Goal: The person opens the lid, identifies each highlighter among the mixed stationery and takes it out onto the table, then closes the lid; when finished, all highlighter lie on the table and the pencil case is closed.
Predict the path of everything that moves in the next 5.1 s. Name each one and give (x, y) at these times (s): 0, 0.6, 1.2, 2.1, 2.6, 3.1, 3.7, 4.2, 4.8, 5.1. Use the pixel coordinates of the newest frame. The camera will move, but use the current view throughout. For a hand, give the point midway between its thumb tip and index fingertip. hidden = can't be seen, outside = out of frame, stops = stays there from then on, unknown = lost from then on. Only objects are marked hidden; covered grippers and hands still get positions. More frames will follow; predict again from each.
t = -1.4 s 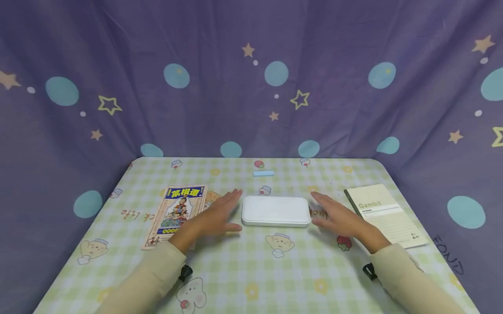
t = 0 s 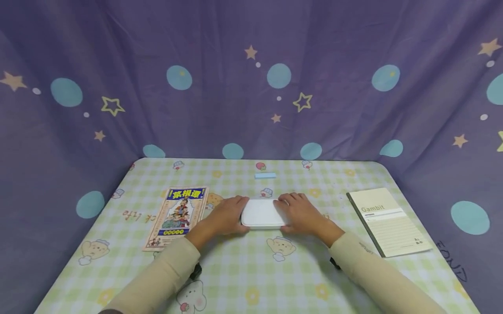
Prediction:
right hand: (272, 215) (272, 215) (273, 215) (281, 199) (289, 190) (293, 182) (291, 178) (289, 177) (294, 182) (289, 192)

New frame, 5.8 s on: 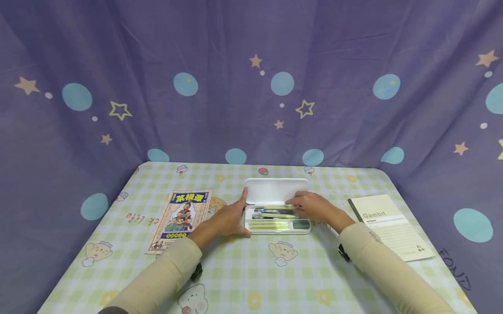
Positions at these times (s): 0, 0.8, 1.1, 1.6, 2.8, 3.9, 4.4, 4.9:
pale yellow highlighter: (281, 208) (281, 208) (281, 208) (283, 207) (303, 207) (324, 209) stops
right hand: (284, 208) (284, 209) (284, 209) (287, 208) (307, 208) (329, 211) stops

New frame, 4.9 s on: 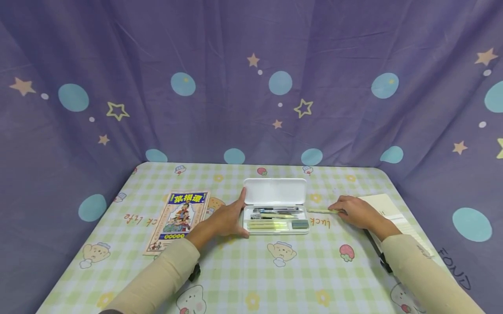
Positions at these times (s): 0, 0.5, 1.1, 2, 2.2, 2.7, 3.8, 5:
pale yellow highlighter: (278, 215) (278, 215) (278, 215) (278, 215) (278, 216) (279, 216) (287, 212) (319, 211)
right hand: (328, 211) (326, 209) (309, 207) (285, 216) (283, 216) (282, 216) (293, 212) (325, 212)

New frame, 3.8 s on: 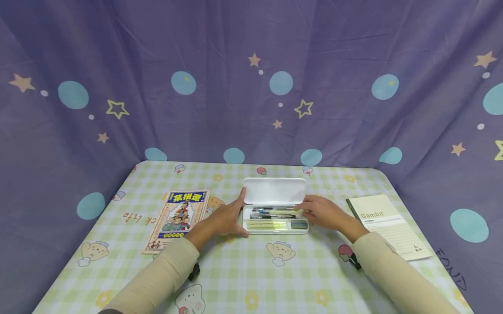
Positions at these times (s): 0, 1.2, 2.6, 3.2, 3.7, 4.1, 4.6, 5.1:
pale yellow highlighter: (287, 212) (318, 211) (323, 215) (327, 216) stops
right hand: (292, 212) (324, 212) (330, 214) (322, 213) (307, 213) (293, 214) (280, 220) (274, 224)

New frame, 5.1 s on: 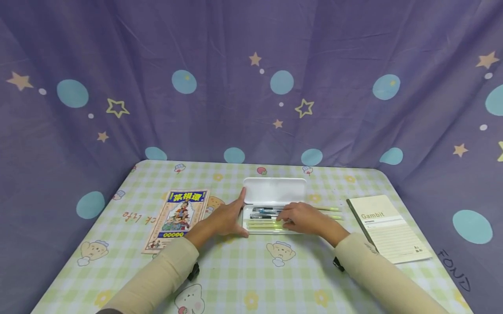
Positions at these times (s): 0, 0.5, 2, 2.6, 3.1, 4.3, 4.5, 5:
pale yellow highlighter: (267, 222) (267, 222) (268, 223) (273, 222) (287, 218) (321, 204) stops
right hand: (274, 224) (273, 226) (276, 222) (282, 222) (291, 217) (327, 205) (330, 205) (332, 205)

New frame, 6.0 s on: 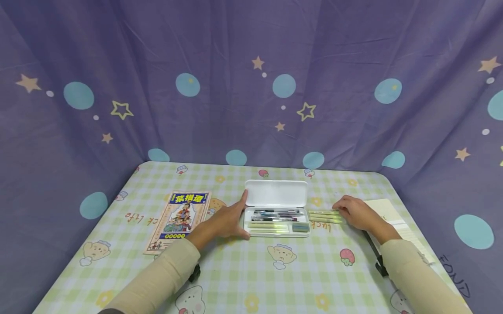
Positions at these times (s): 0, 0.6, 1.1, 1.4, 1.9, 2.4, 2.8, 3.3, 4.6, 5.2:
pale yellow highlighter: (270, 227) (270, 227) (270, 227) (270, 227) (270, 227) (270, 227) (270, 227) (269, 226) (271, 226) (287, 223)
right hand: (330, 210) (318, 210) (302, 214) (292, 220) (281, 228) (276, 232) (275, 234) (274, 233) (279, 229) (297, 224)

